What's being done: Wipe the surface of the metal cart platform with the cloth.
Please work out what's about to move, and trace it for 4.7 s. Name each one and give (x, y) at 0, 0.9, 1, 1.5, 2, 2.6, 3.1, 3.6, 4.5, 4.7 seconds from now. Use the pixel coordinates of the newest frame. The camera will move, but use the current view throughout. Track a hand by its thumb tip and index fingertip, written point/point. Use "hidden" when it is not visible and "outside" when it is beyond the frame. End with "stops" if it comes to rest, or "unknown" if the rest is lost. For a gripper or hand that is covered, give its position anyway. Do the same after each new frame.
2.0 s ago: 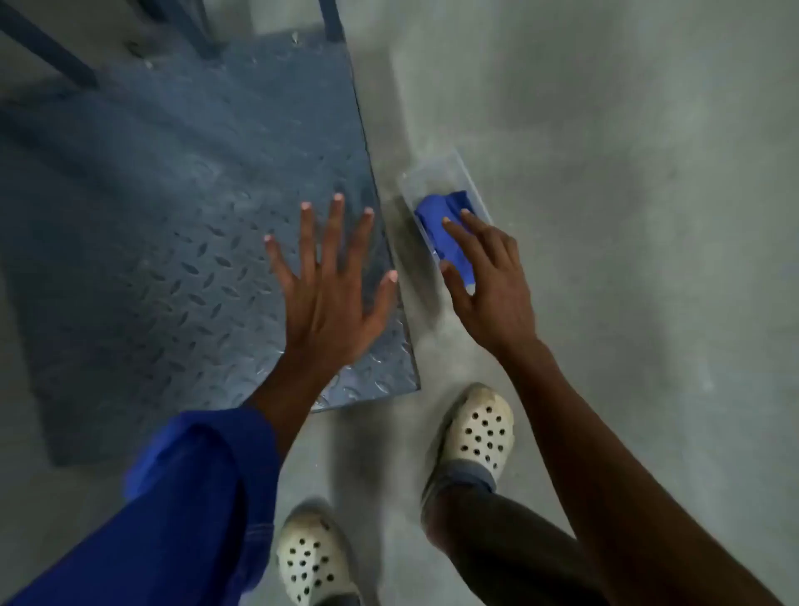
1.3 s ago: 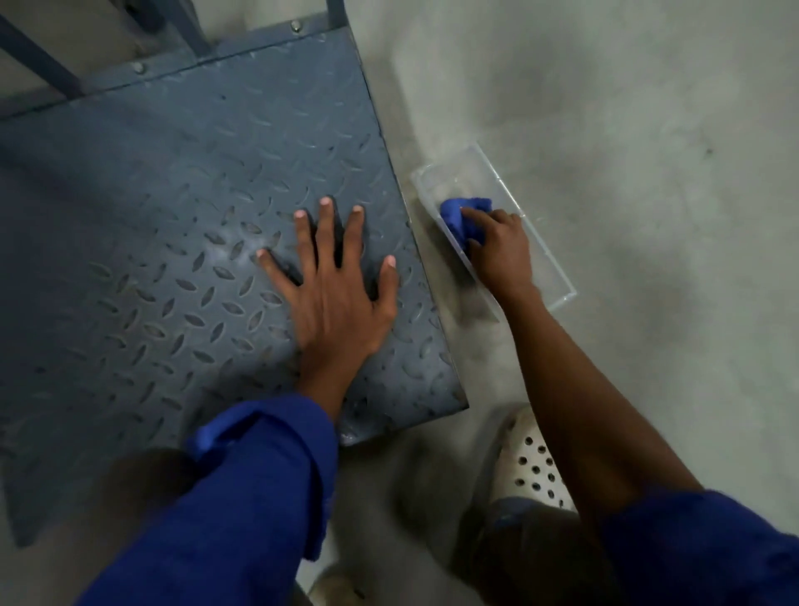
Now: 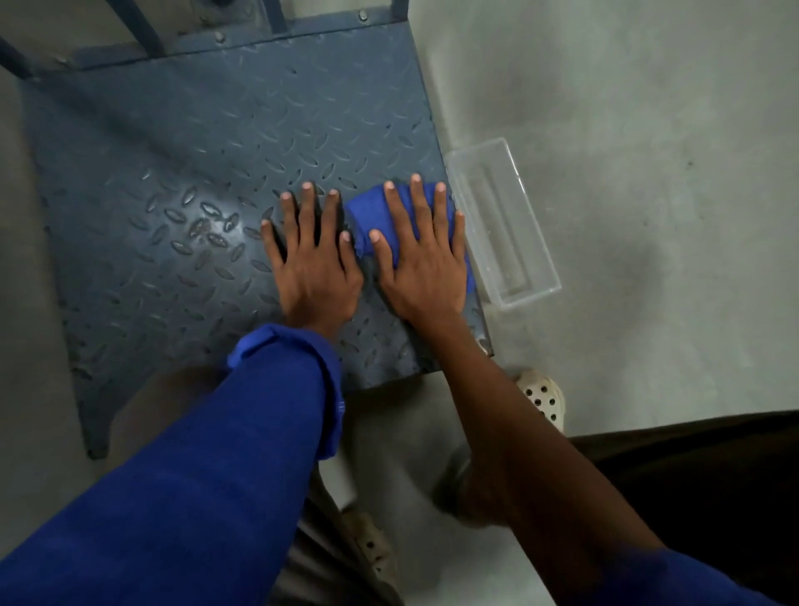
blue cloth: (404, 227) (372, 122) (358, 129) (376, 85) (380, 74) (319, 69) (371, 53) (347, 63) (386, 68) (319, 81)
left hand: (339, 227)/(323, 187) (316, 184)/(291, 139) (306, 184)/(284, 139) (305, 142)/(286, 95) (305, 134)/(285, 88) (303, 132)/(277, 90) stops
right hand: (382, 229)/(403, 182) (346, 117)/(353, 74) (331, 131)/(331, 88) (345, 85)/(355, 43) (359, 63)/(390, 48) (308, 71)/(332, 34) (363, 62)/(385, 19) (344, 71)/(361, 30) (377, 72)/(412, 39) (314, 86)/(338, 41)

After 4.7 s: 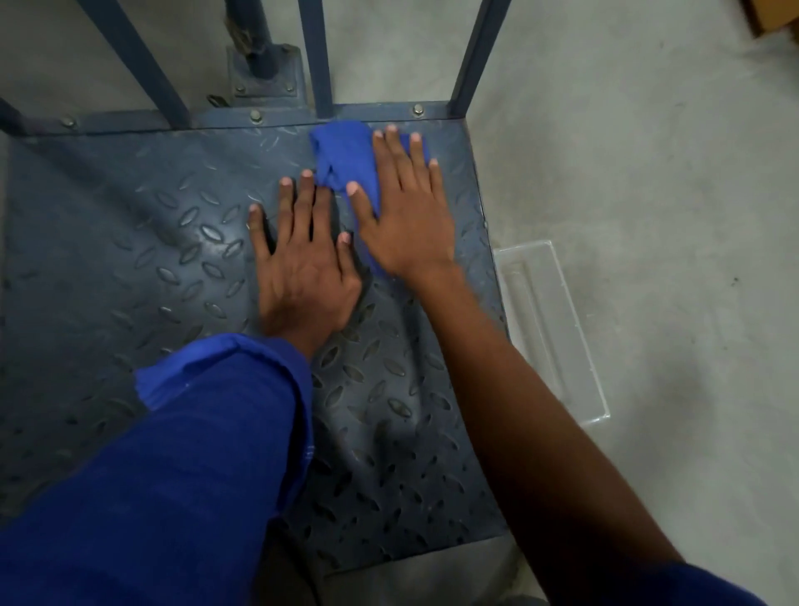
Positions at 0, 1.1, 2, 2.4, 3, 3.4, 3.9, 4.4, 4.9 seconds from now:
blue cloth: (363, 171) (394, 161) (436, 313) (363, 279) (370, 318) (427, 282) (477, 370) (476, 395) (486, 362)
left hand: (340, 226)/(312, 177) (341, 228)/(315, 174) (338, 306)/(316, 250) (322, 337)/(305, 273) (320, 337)/(303, 271) (324, 334)/(307, 270) (347, 391)/(328, 316) (356, 398)/(348, 312) (360, 405)/(318, 330)
right hand: (359, 179)/(390, 132) (391, 171)/(413, 124) (433, 324)/(465, 277) (369, 292)/(395, 241) (376, 334)/(404, 280) (420, 293)/(458, 250) (473, 383)/(511, 335) (468, 409)/(513, 366) (480, 379)/(528, 344)

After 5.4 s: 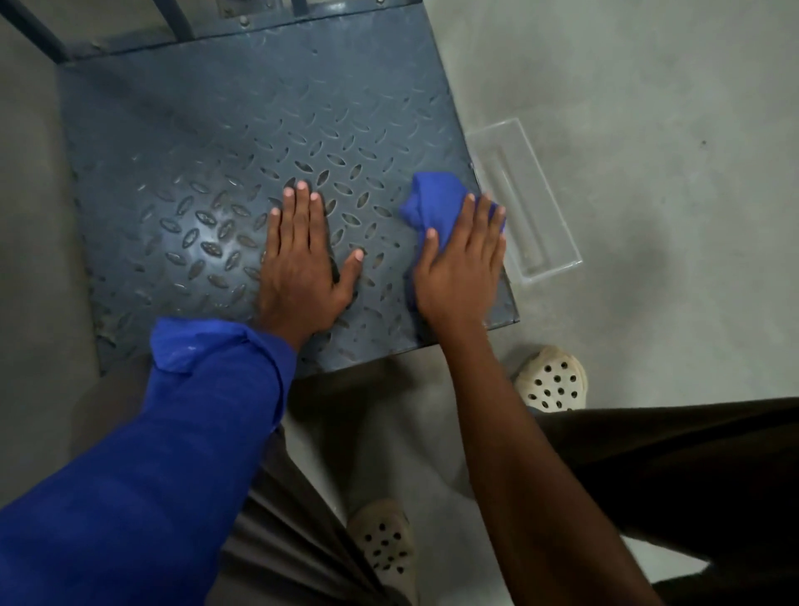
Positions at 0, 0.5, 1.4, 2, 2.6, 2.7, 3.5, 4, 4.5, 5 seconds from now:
blue cloth: (444, 215) (443, 203) (444, 240) (305, 183) (309, 74) (286, 93) (279, 59) (331, 100) (334, 142) (351, 192)
left hand: (353, 243)/(308, 188) (351, 240)/(308, 188) (322, 227)/(296, 181) (269, 179)/(251, 128) (268, 168)/(240, 122) (267, 165)/(240, 121) (271, 114)/(242, 77) (275, 163)/(255, 119) (273, 172)/(252, 125) (293, 239)/(275, 185)
right hand: (439, 228)/(479, 200) (433, 219)/(477, 194) (437, 254)/(478, 223) (314, 201)/(312, 154) (303, 85)/(325, 36) (290, 102)/(296, 53) (281, 63)/(297, 14) (329, 110)/(357, 68) (329, 156)/(355, 113) (350, 206)/(377, 165)

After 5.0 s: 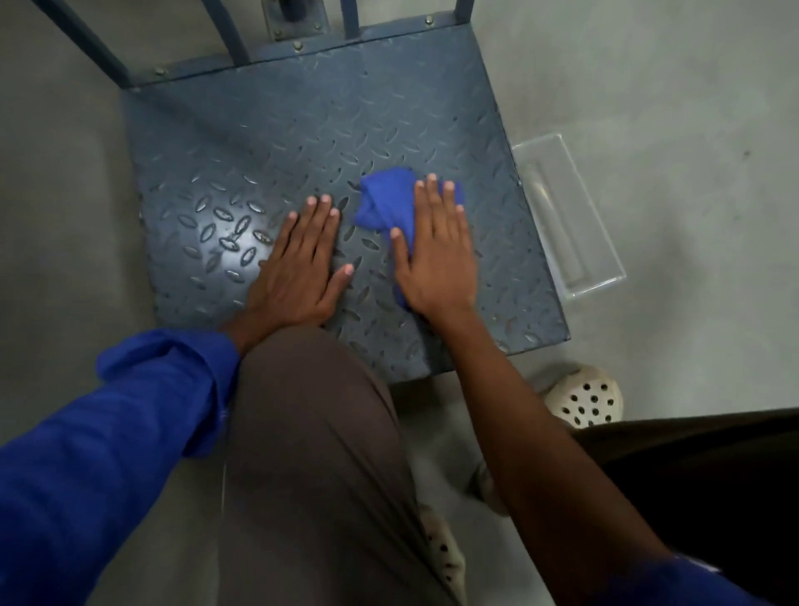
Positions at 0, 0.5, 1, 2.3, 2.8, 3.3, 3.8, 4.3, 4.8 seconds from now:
blue cloth: (403, 211) (378, 281) (365, 300) (340, 131) (316, 139) (278, 142) (283, 158) (272, 163) (250, 203)
left hand: (346, 257)/(328, 204) (345, 273)/(334, 219) (329, 258)/(310, 206) (310, 172)/(294, 129) (273, 171)/(250, 136) (244, 164)/(223, 135) (252, 165)/(225, 130) (252, 175)/(228, 139) (238, 243)/(211, 205)
right hand: (403, 225)/(428, 184) (371, 298)/(399, 244) (361, 320)/(386, 265) (342, 141)/(362, 94) (317, 141)/(336, 106) (284, 151)/(299, 106) (296, 172)/(308, 129) (288, 180)/(298, 134) (265, 216)/(276, 169)

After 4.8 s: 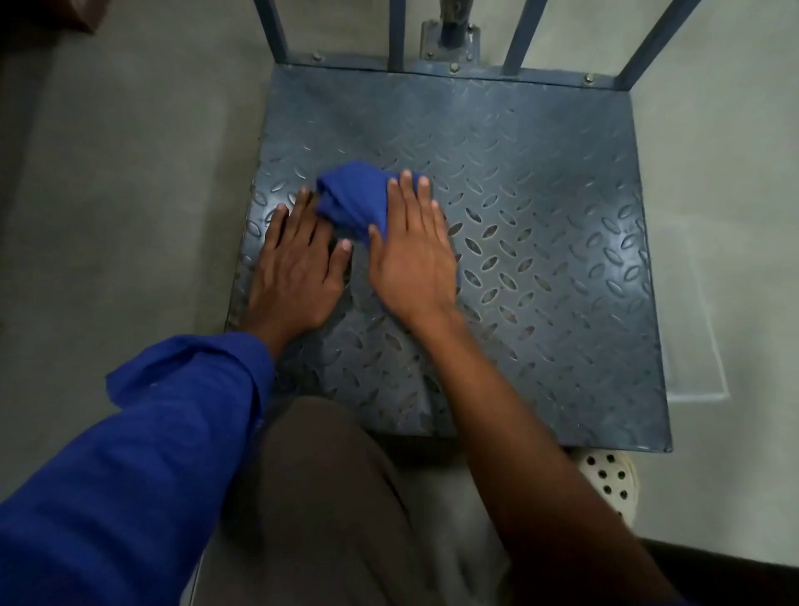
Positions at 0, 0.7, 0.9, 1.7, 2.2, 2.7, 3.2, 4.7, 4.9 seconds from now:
blue cloth: (368, 202) (481, 257) (498, 201) (469, 355) (511, 334) (493, 221) (423, 193) (302, 142) (298, 99)
left hand: (342, 238)/(325, 194) (343, 235)/(329, 187) (343, 235)/(327, 188) (338, 276)/(321, 225) (337, 276)/(320, 225) (343, 250)/(324, 202) (359, 196)/(338, 151) (336, 217)/(290, 175) (336, 218)/(291, 173)
right hand: (380, 220)/(404, 177) (488, 279)/(517, 241) (501, 222)/(536, 191) (474, 379)/(507, 337) (505, 363)/(557, 338) (486, 243)/(536, 222) (431, 207)/(458, 159) (326, 152)/(324, 112) (319, 117)/(316, 74)

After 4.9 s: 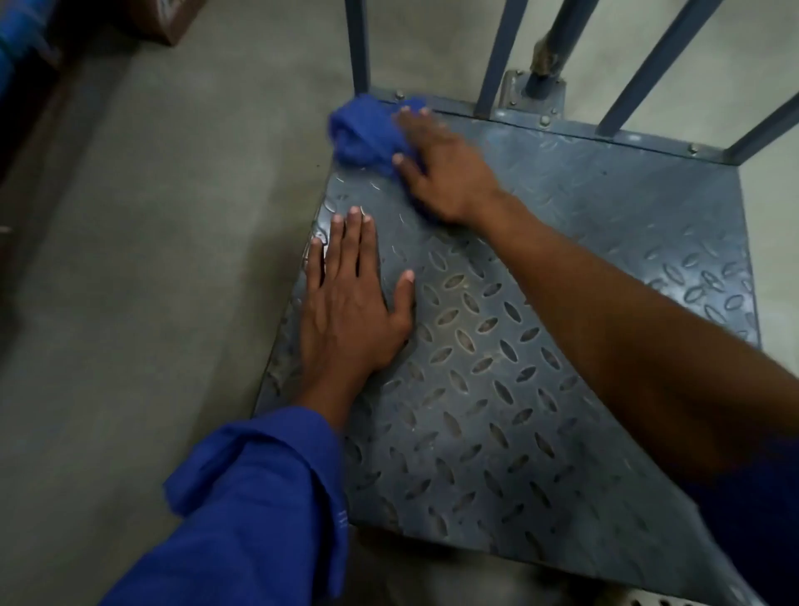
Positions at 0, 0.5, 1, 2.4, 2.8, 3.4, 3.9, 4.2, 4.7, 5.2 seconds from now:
blue cloth: (377, 136) (390, 159) (369, 193) (521, 198) (500, 206) (423, 182) (287, 283) (305, 248) (321, 294) (346, 289)
left hand: (401, 267)/(359, 213) (404, 266)/(360, 211) (399, 267)/(359, 221) (392, 357)/(374, 293) (385, 375)/(372, 309) (385, 379)/(372, 312) (386, 385)/(371, 317) (387, 398)/(375, 327) (376, 450)/(370, 371) (374, 451)/(370, 375)
right hand: (397, 157)/(400, 113) (409, 174)/(419, 133) (397, 217)/(397, 166) (534, 226)/(552, 176) (519, 234)/(528, 182) (433, 211)/(451, 161) (334, 291)/(289, 252) (342, 264)/(304, 222) (362, 302)/(329, 256) (379, 304)/(369, 250)

